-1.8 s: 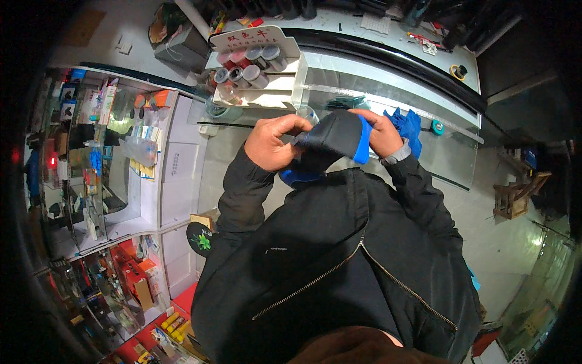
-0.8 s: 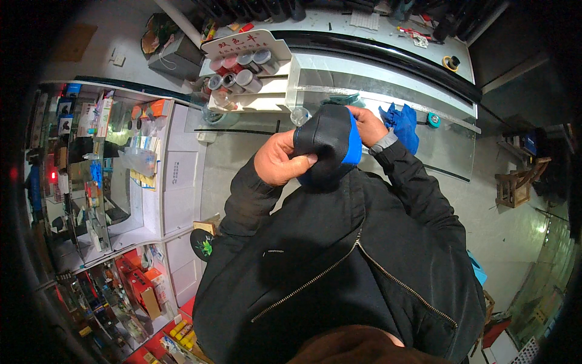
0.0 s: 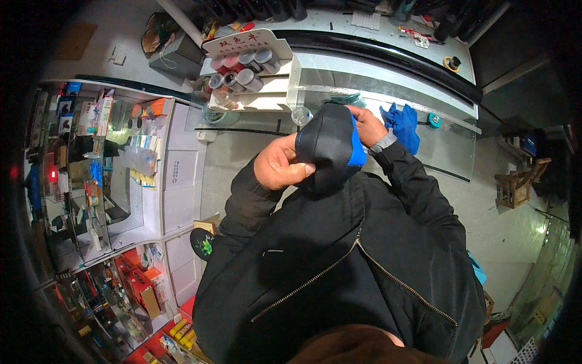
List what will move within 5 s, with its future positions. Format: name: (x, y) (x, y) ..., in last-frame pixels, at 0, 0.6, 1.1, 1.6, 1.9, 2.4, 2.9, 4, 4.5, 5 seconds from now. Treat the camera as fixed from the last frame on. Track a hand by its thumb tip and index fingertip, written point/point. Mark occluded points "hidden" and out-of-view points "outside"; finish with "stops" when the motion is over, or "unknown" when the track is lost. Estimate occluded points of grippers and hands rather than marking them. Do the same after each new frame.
black and blue steering wheel cover: (330, 146) (330, 150) (325, 151) (317, 141) (317, 138) (316, 138) (314, 136) (305, 126) stops
left hand: (309, 171)/(328, 144) (315, 182)/(329, 151) (309, 184)/(318, 161) (279, 170)/(297, 143) (270, 163)/(294, 134) (268, 161)/(296, 127) (266, 157)/(289, 126) (249, 136)/(277, 105) (251, 138)/(278, 108) (261, 142)/(286, 110)
right hand: (344, 122)/(331, 111) (343, 123)/(331, 111) (345, 119)/(337, 109) (352, 114)/(348, 102) (354, 114)/(351, 101) (352, 115)/(350, 102) (350, 116)/(349, 103) (341, 119)/(340, 95) (339, 120)/(338, 91) (346, 123)/(339, 87)

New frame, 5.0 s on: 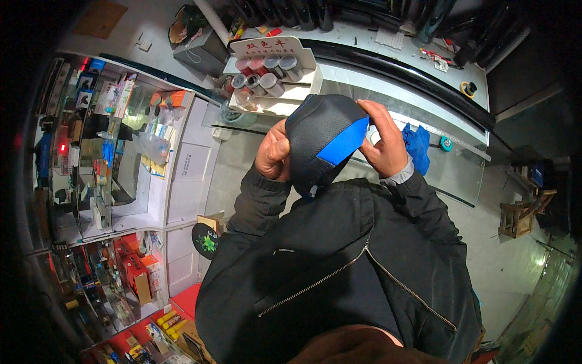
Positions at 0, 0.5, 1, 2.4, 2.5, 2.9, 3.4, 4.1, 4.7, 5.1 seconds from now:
black and blue steering wheel cover: (325, 138) (326, 141) (327, 143) (340, 146) (341, 146) (332, 145) (301, 126) (294, 120) stops
left hand: (282, 145)/(308, 118) (289, 149)/(314, 124) (290, 147)/(316, 124) (325, 161)/(334, 131) (328, 161)/(335, 131) (328, 139)/(328, 126) (279, 91)/(280, 78) (253, 90)/(256, 74) (261, 100)/(251, 80) (262, 105)/(245, 79)
right hand: (362, 137)/(360, 102) (363, 136)/(359, 104) (362, 137)/(359, 105) (367, 133)/(362, 106) (369, 132)/(362, 107) (367, 128)/(367, 105) (332, 157)/(330, 135) (335, 147)/(331, 133) (351, 150)/(348, 128) (354, 161)/(352, 134)

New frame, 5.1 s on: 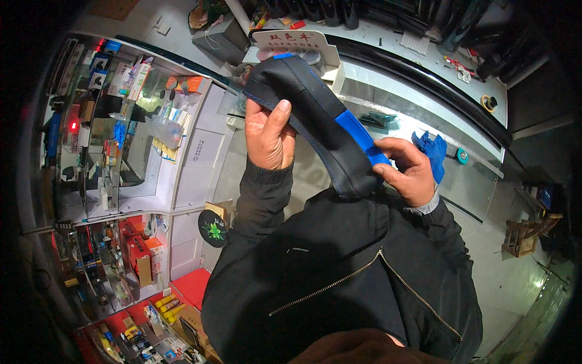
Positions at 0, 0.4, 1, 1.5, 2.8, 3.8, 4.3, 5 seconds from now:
black and blue steering wheel cover: (320, 124) (337, 128) (355, 153) (370, 152) (371, 136) (364, 130) (357, 133) (332, 127)
left hand: (288, 103)/(271, 74) (331, 122)/(302, 78) (339, 134)/(334, 118) (339, 166)/(351, 136) (362, 153)/(360, 132) (355, 132)/(358, 113) (348, 154)/(352, 139) (312, 128)/(308, 107)
right hand: (375, 169)/(376, 142) (384, 161)/(382, 138) (390, 167)/(389, 146) (396, 141)/(394, 126) (393, 129)/(393, 113) (376, 142)/(374, 126) (372, 141)/(370, 115) (362, 145)/(357, 123)

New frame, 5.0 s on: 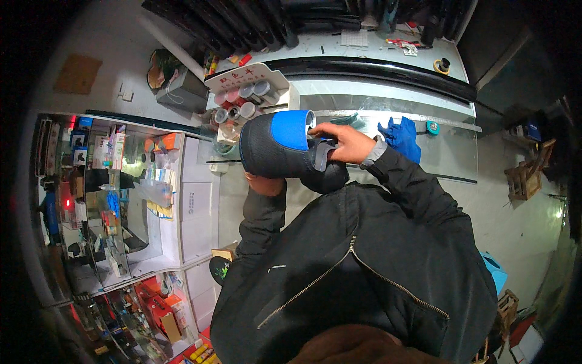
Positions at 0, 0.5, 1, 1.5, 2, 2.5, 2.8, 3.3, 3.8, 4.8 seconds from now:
black and blue steering wheel cover: (289, 147) (303, 142) (317, 148) (320, 145) (307, 145) (299, 153) (301, 161) (299, 152) (307, 155) (316, 151)
left hand: (272, 155)/(263, 137) (280, 149)/(275, 131) (275, 144)/(299, 127) (303, 138)/(310, 121) (256, 130)/(282, 113) (251, 128)/(279, 117) (260, 128)/(285, 122) (262, 127)/(285, 120) (274, 127)/(294, 124) (307, 151)/(293, 123)
right hand: (322, 154)/(311, 135) (338, 127)/(332, 104) (331, 125)/(330, 107) (327, 131)/(329, 107) (334, 158)/(321, 105) (316, 177)/(305, 130) (316, 185)/(303, 169) (314, 169)/(308, 134) (328, 163)/(313, 144) (331, 151)/(319, 124)

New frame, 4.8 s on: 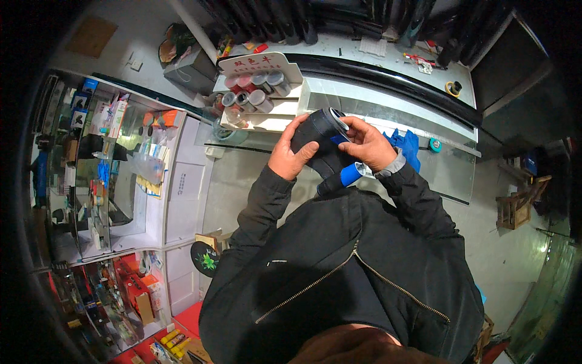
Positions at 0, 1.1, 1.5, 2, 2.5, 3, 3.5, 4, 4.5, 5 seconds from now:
black and blue steering wheel cover: (326, 147) (334, 159) (336, 160) (328, 154) (338, 141) (340, 142) (330, 147) (337, 157) (328, 157) (324, 152)
left hand: (319, 146)/(307, 117) (328, 174)/(321, 131) (325, 168)/(321, 131) (320, 157)/(324, 146) (335, 162)/(324, 129) (328, 166)/(330, 152) (316, 160)/(321, 151) (324, 162)/(325, 154) (315, 144)/(315, 133) (300, 147)/(301, 128)
right hand: (340, 150)/(333, 122) (341, 147)/(338, 124) (347, 141)/(339, 122) (354, 151)/(345, 138) (364, 121)/(361, 131) (369, 117)/(360, 124) (354, 155)/(339, 126) (356, 139)/(356, 122) (348, 148)/(342, 125) (353, 139)/(353, 125)

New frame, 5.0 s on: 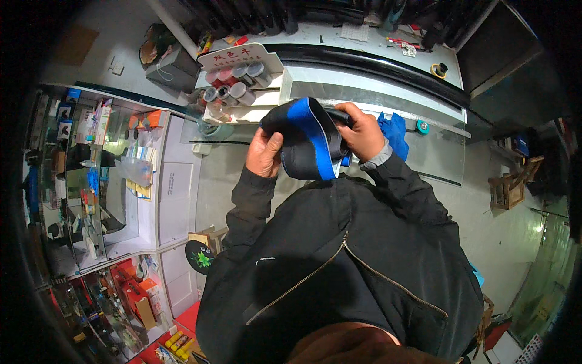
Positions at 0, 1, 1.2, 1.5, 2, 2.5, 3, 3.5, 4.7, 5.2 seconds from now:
black and blue steering wheel cover: (306, 138) (297, 166) (294, 146) (304, 136) (289, 138) (296, 144) (303, 151) (295, 145) (293, 143) (296, 150)
left hand: (281, 135)/(282, 116) (277, 150)/(280, 139) (275, 138)/(273, 122) (299, 162)/(289, 118) (278, 129)/(276, 116) (284, 143)/(284, 134) (298, 152)/(299, 137) (285, 141)/(284, 128) (275, 146)/(279, 136) (270, 139)/(277, 128)
right hand: (335, 124)/(335, 110) (324, 151)/(316, 132) (324, 142)/(316, 126) (324, 134)/(317, 116) (313, 139)/(305, 136) (320, 134)/(315, 122) (320, 130)/(313, 120) (323, 138)/(315, 112) (343, 117)/(341, 96) (337, 145)/(315, 117)

